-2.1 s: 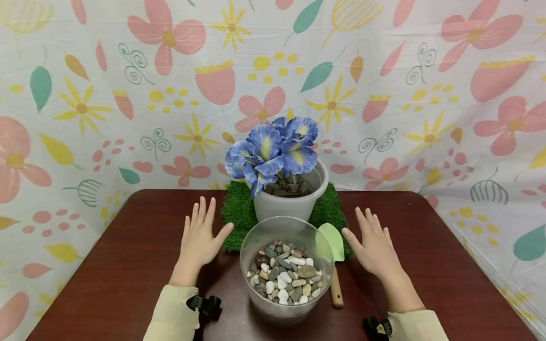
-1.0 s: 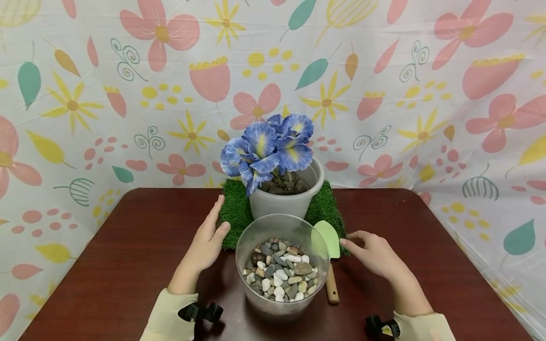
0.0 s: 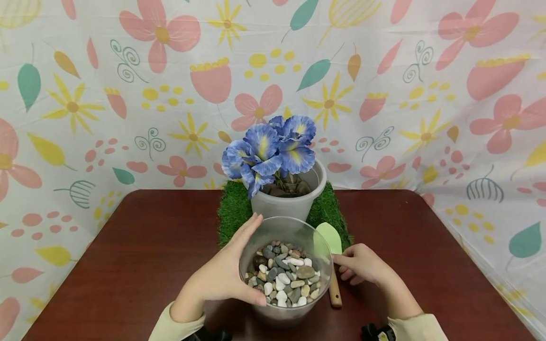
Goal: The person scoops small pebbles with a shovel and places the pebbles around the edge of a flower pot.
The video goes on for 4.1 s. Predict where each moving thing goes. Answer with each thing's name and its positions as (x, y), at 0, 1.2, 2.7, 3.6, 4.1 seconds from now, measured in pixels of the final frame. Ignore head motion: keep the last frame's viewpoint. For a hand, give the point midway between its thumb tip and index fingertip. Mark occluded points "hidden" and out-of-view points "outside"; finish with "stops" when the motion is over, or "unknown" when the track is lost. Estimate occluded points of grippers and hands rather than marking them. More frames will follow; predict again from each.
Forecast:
green trowel with wooden handle: (332, 256) (337, 244) (339, 232) (354, 219) (363, 212)
clear plastic tub of pebbles: (286, 268) (286, 261) (286, 255) stops
left hand: (271, 253) (266, 247) (259, 220) stops
right hand: (342, 262) (355, 252) (372, 228) (399, 218) (411, 213)

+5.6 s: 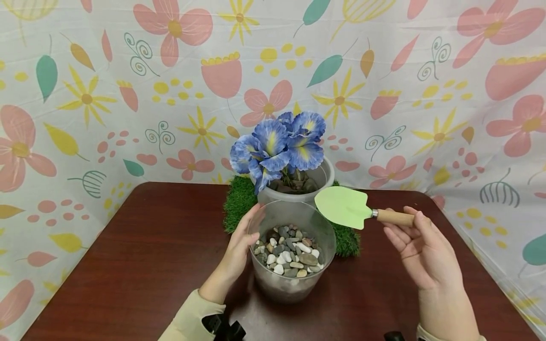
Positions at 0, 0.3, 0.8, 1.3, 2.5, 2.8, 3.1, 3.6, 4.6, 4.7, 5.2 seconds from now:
green trowel with wooden handle: (365, 212) (362, 214) (356, 216) (351, 219) (331, 228) (329, 227) (327, 229) (323, 234) (321, 242) (325, 239) (319, 240)
right hand: (422, 212) (420, 213) (412, 214) (406, 216) (369, 230) (362, 231) (352, 235) (347, 240) (360, 238) (365, 235) (352, 233)

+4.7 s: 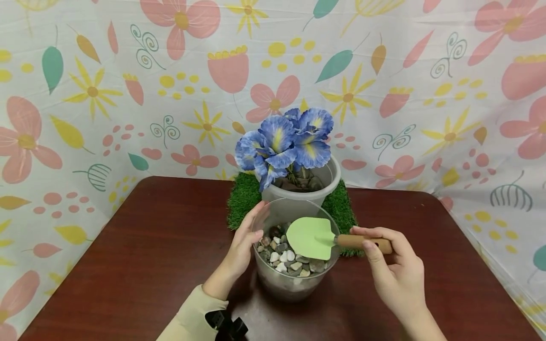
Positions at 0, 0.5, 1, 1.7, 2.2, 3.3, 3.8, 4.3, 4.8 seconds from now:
green trowel with wooden handle: (331, 240) (324, 241) (315, 239) (303, 237) (302, 240) (301, 246) (309, 249) stops
right hand: (372, 237) (359, 235) unknown

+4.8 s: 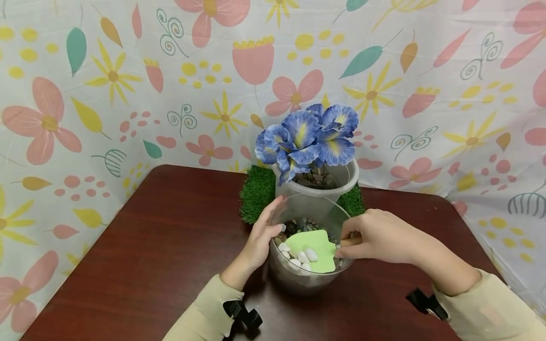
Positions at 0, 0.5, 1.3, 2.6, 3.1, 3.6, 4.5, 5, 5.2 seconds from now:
green trowel with wooden handle: (331, 250) (333, 251) (334, 250) hidden (342, 245) hidden hidden (341, 223) (342, 220)
scoopful of white pebbles: (299, 257) (298, 254) (298, 249) hidden (305, 242) hidden hidden (308, 218) (310, 214)

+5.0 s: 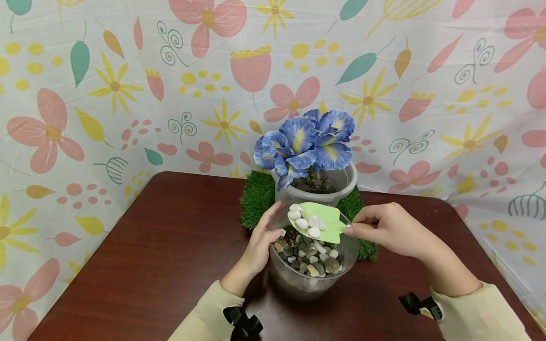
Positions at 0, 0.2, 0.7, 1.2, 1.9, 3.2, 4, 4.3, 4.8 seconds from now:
green trowel with wooden handle: (340, 226) (341, 223) (343, 217) (344, 210) (347, 202) (344, 197) stops
scoopful of white pebbles: (306, 222) (308, 217) (311, 211) (314, 203) (319, 194) (317, 190) stops
right hand: (359, 232) (361, 230) (363, 224) (366, 217) (367, 208) (365, 204) (374, 202) stops

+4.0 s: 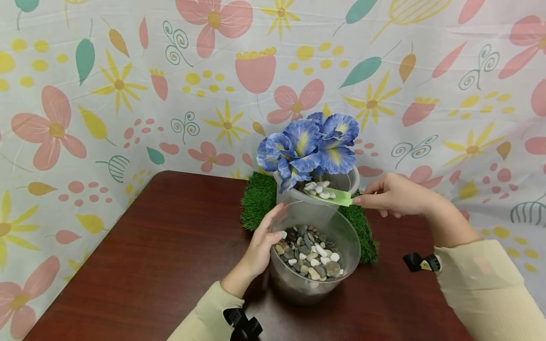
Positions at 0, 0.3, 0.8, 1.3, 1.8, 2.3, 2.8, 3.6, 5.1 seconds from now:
right hand: (377, 207) (375, 206) (376, 204) (378, 201) (378, 199) (381, 198) (385, 205) (371, 215) (388, 198)

